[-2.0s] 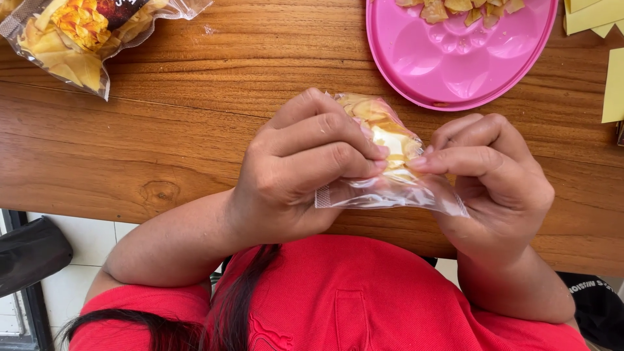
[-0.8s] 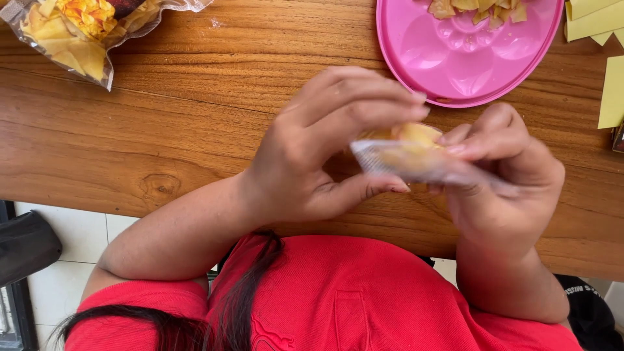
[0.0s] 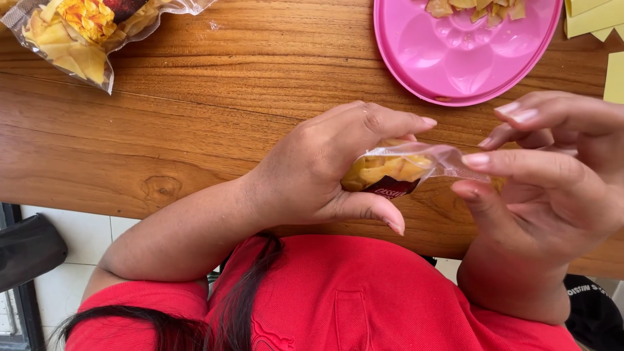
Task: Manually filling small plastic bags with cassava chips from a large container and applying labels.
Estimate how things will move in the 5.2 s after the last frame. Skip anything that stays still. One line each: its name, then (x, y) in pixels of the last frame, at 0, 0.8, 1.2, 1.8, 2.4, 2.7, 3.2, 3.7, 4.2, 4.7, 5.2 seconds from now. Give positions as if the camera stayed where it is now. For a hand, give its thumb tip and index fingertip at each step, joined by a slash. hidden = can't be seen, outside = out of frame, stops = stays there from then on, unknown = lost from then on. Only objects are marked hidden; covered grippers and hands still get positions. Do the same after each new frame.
filled bag of cassava chips: (395, 168) (399, 168) (395, 165) (397, 162) (398, 169) (395, 171) (393, 162) (396, 165) (401, 178) (404, 177) (415, 166)
left hand: (404, 232)/(424, 125) (411, 221)/(423, 132) (411, 201)/(416, 131) (413, 201)/(413, 126) (410, 211)/(417, 136) (410, 212)/(420, 139) (409, 208)/(417, 131) (410, 208)/(418, 132) (413, 221)/(424, 146) (415, 219)/(423, 140) (415, 200)/(435, 123)
right hand: (459, 173)/(487, 156) (459, 165)/(466, 161) (440, 171)/(460, 159) (441, 154)/(441, 146) (482, 194)/(445, 165) (474, 204)/(437, 168) (484, 199)/(441, 144) (475, 196)/(432, 169) (466, 208)/(431, 193) (482, 196)/(514, 146) (447, 169)/(495, 144)

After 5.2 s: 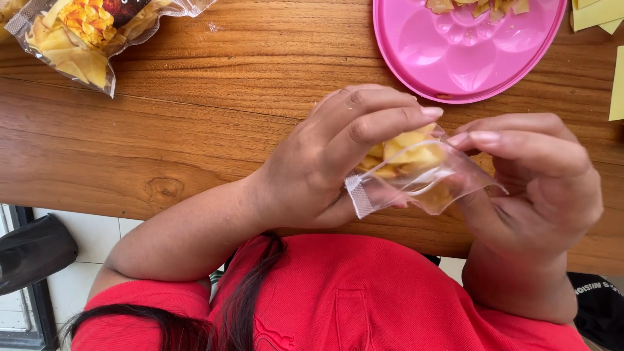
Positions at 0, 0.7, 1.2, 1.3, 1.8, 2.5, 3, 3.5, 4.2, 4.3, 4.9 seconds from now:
filled bag of cassava chips: (409, 166) (401, 178) (410, 187) (407, 188) (400, 184) (402, 183) (401, 181) (388, 168) (404, 150) (403, 156) (409, 158)
left hand: (408, 201)/(426, 123) (404, 198)/(409, 166) (405, 211)/(416, 181) (407, 215)/(416, 180) (402, 206)/(412, 182) (400, 209)/(405, 168) (372, 182)/(385, 187) (389, 193)/(386, 189) (352, 147)/(364, 158) (354, 152)/(369, 160) (375, 180)/(396, 159)
right hand: (442, 169)/(490, 142) (424, 195)/(439, 170) (426, 191)/(437, 179) (428, 178)/(435, 179) (426, 195)/(428, 179) (425, 174)/(443, 171) (421, 180)/(429, 174) (411, 176)/(419, 171) (427, 172)/(449, 163) (425, 176)/(445, 160) (416, 166)/(426, 162)

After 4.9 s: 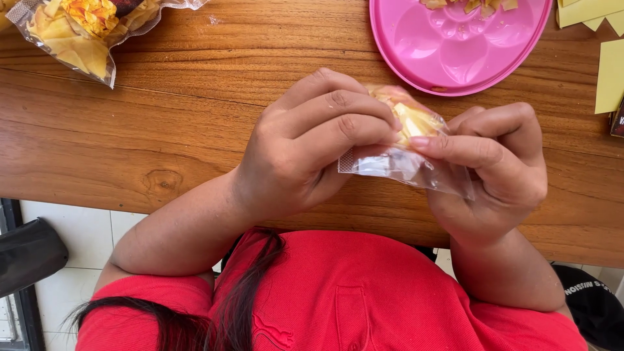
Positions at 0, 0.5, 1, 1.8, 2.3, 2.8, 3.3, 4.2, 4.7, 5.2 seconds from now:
filled bag of cassava chips: (408, 135) (397, 131) (400, 138) (431, 159) (415, 143) (428, 160) (380, 161) outside outside (150, 42)
left hand: (376, 148)/(395, 132) (366, 136)/(379, 133) (367, 137)/(371, 141) (409, 156)/(417, 158) (378, 137)/(378, 126) (397, 164)/(387, 158) (358, 103)/(353, 105) outside outside (295, 13)/outside
right hand: (413, 147)/(423, 142) (422, 148)/(437, 138) (448, 155)/(447, 157) (423, 170)/(441, 149) (435, 141)/(442, 138) (420, 163)/(433, 150) (352, 167)/(361, 118) (425, 143)/(450, 113) (520, 69)/(521, 82) outside

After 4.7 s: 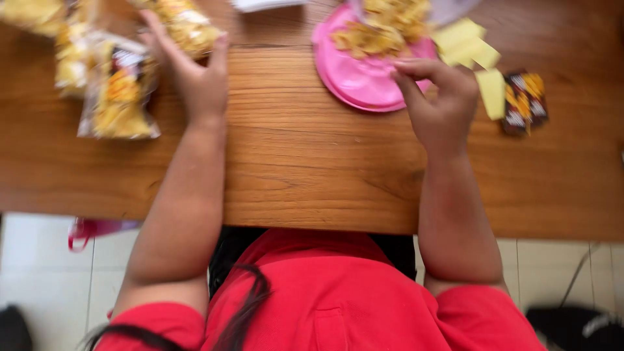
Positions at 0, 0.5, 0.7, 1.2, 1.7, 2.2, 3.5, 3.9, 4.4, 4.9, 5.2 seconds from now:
filled bag of cassava chips: (183, 23) (181, 48) stops
cassava chips sticker label: (519, 102) (528, 86) (531, 86) (535, 78) (457, 66) (458, 63) (362, 99) (360, 72) (320, 105) (326, 111) (327, 109)
empty clear plastic zip bag: hidden hidden hidden hidden hidden (285, 25) (322, 135) (328, 135) (303, 113) stops
left hand: (222, 36)/(145, 14) (264, 59)/(209, 11) (278, 66)/(240, 24) (298, 93)/(286, 55) (282, 44)/(277, 39) (274, 21)/(262, 24) (308, 150)/(298, 122) (322, 114)/(324, 96) (318, 109)/(316, 100) (323, 115)/(308, 125) (318, 118)/(310, 122)
right hand: (400, 68)/(406, 77) (511, 98)/(540, 81) (525, 98)/(533, 86) (542, 71)/(546, 64) (461, 59)/(469, 72) (463, 58)/(472, 69) (386, 83)/(378, 89) (378, 74)/(369, 85) (338, 114)/(354, 98) (341, 127)/(334, 97) (338, 135)/(337, 98)

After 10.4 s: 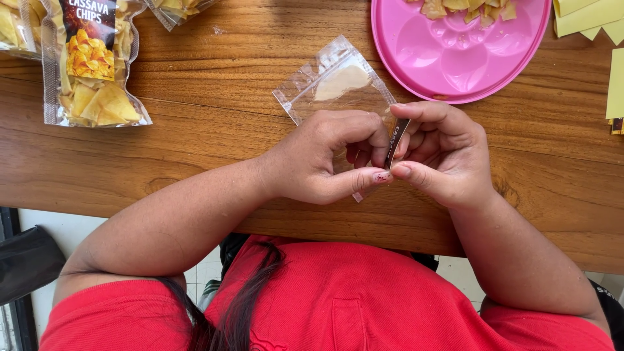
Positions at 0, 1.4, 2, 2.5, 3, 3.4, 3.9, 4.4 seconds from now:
cassava chips sticker label: (396, 141) (395, 142) (394, 142) (396, 143) (392, 141) (392, 134) (383, 99) (400, 112)
yellow label backing paper: hidden hidden hidden hidden hidden (396, 127) (608, 19) (578, 26)
left hand: (392, 176)/(372, 168) (390, 177)/(370, 169) (388, 175)/(374, 171) (390, 178)/(373, 169) (392, 184)/(370, 166) (385, 157)/(370, 164) (362, 116)/(362, 136) (371, 126)/(372, 143)
right hand: (395, 170)/(398, 110) (397, 169)/(399, 111) (399, 171)/(400, 113) (399, 172)/(399, 114) (392, 168)/(396, 111) (395, 158)/(405, 106) outside unknown

